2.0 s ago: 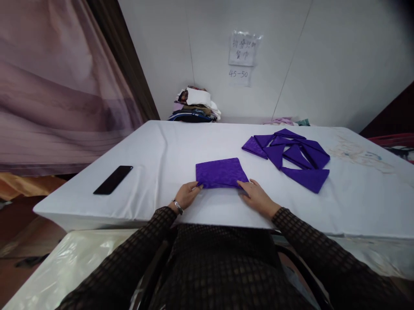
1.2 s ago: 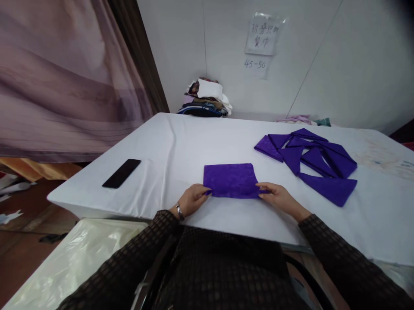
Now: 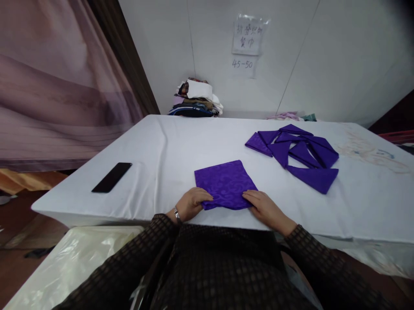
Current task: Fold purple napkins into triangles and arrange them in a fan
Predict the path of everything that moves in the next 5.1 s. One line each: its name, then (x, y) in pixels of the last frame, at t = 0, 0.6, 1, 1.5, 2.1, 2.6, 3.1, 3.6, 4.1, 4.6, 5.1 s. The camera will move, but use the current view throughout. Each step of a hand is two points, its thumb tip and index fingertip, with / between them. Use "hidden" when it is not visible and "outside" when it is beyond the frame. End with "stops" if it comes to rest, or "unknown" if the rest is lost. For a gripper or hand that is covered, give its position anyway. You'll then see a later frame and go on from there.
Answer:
purple cloth napkin: (226, 184) (221, 183) (209, 178) (209, 180) (208, 179) (208, 179) (207, 179) (207, 179) (208, 176) (214, 174) (216, 172)
left hand: (204, 201)/(214, 202) (191, 206)/(201, 198) (197, 202)/(198, 203) (195, 197)/(191, 206) (192, 200)/(190, 206) (192, 200)/(189, 207) (191, 200)/(188, 208) (191, 199)/(188, 208) (200, 183)/(200, 180) (213, 177)/(209, 167) (213, 177)/(209, 167)
right hand: (252, 206)/(240, 197) (245, 205)/(236, 202) (225, 171)/(226, 174) (208, 168)/(207, 167) (206, 166)/(208, 164) (206, 164)/(207, 165) (204, 163)/(205, 161) (205, 163)/(207, 162) (204, 162)/(206, 160) (208, 158)/(206, 156) (228, 160)/(229, 152)

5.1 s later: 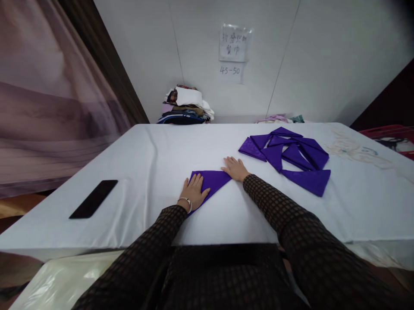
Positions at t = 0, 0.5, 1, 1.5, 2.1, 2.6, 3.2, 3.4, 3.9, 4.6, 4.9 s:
purple cloth napkin: (211, 182) (207, 186) (201, 192) (201, 193) (200, 191) (203, 192) (213, 198) (213, 202) (214, 200) stops
left hand: (209, 188)/(204, 177) (208, 189)/(204, 176) (194, 190)/(194, 179) (180, 227)/(182, 213) (175, 235)/(182, 222) (187, 221)/(198, 216) (210, 213)/(214, 206) (206, 195)/(211, 200) (204, 200)/(204, 194) (198, 200)/(196, 193) (197, 200)/(196, 191)
right hand: (222, 168)/(223, 160) (200, 181)/(200, 169) (196, 188)/(197, 176) (196, 191)/(197, 178) (196, 191)/(196, 179) (197, 196)/(196, 182) (214, 230)/(208, 229) (215, 226)/(212, 229) (220, 193)/(219, 190) (224, 181)/(224, 182) (223, 180)/(224, 181)

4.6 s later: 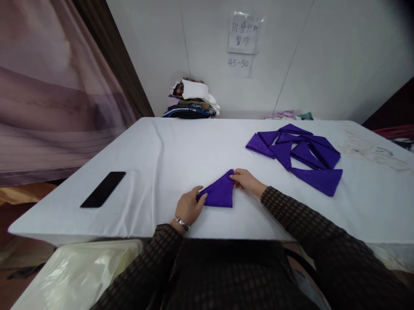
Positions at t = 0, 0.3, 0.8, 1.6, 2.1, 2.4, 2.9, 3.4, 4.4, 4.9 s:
left hand: (205, 195)/(203, 187) (203, 194)/(202, 186) (201, 193)/(201, 186) (192, 197)/(194, 189) (222, 200)/(221, 186) (233, 209)/(227, 190) (230, 208)/(229, 190) (234, 210)/(229, 190) (191, 202)/(194, 190) (196, 203)/(198, 191)
right hand: (230, 177)/(231, 178) (229, 176)/(230, 176) (230, 174)/(230, 176) (229, 173)/(232, 173) (229, 173)/(232, 175) (229, 172)/(236, 176) (205, 204)/(202, 187) (214, 185)/(215, 174) (215, 189)/(215, 175) (217, 190)/(215, 174)

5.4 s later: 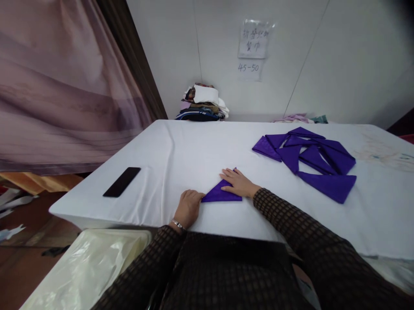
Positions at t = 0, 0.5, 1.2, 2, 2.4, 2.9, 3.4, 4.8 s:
left hand: (199, 200)/(206, 197) (228, 200)/(223, 182) (226, 199)/(222, 183) (228, 201)/(223, 183) (230, 202)/(224, 184) unknown
right hand: (222, 189)/(220, 175) (222, 187)/(219, 174) (227, 169)/(228, 161) (222, 191)/(222, 178) (229, 178)/(228, 169) (242, 192)/(232, 178) (239, 199)/(227, 192) (237, 193)/(234, 182)

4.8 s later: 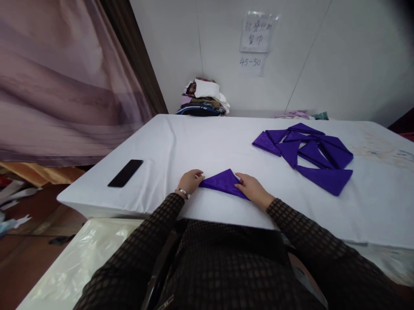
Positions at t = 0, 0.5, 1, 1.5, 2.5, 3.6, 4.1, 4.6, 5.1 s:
left hand: (204, 177)/(204, 174) (200, 185)/(202, 183) (199, 185)/(201, 184) (196, 185)/(201, 185) (229, 189)/(228, 174) unknown
right hand: (236, 185)/(234, 175) (238, 185)/(234, 177) (238, 185)/(234, 178) (238, 186)/(234, 179) (238, 186)/(233, 177) (236, 210)/(233, 191) (248, 212)/(244, 192) (221, 192)/(223, 175) (235, 202)/(233, 182)

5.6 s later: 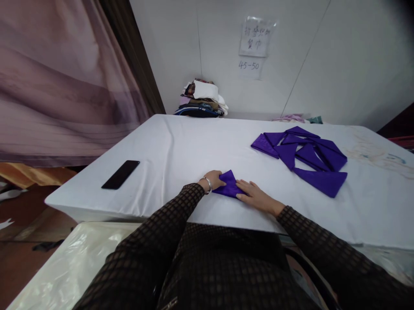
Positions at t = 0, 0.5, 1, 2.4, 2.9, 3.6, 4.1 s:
purple cloth napkin: (228, 184) (231, 171) (231, 192) stops
left hand: (226, 184)/(224, 179) (225, 170)/(222, 168) (223, 204)/(227, 200) (248, 188)/(243, 184) (222, 196)/(223, 190) (202, 187)/(202, 190) (221, 205)/(226, 190)
right hand: (237, 196)/(234, 183) (240, 179)/(236, 174) (251, 188)/(242, 181) (250, 188)/(245, 177) (246, 196)/(240, 183) (246, 195)/(240, 184) (245, 193)/(240, 181)

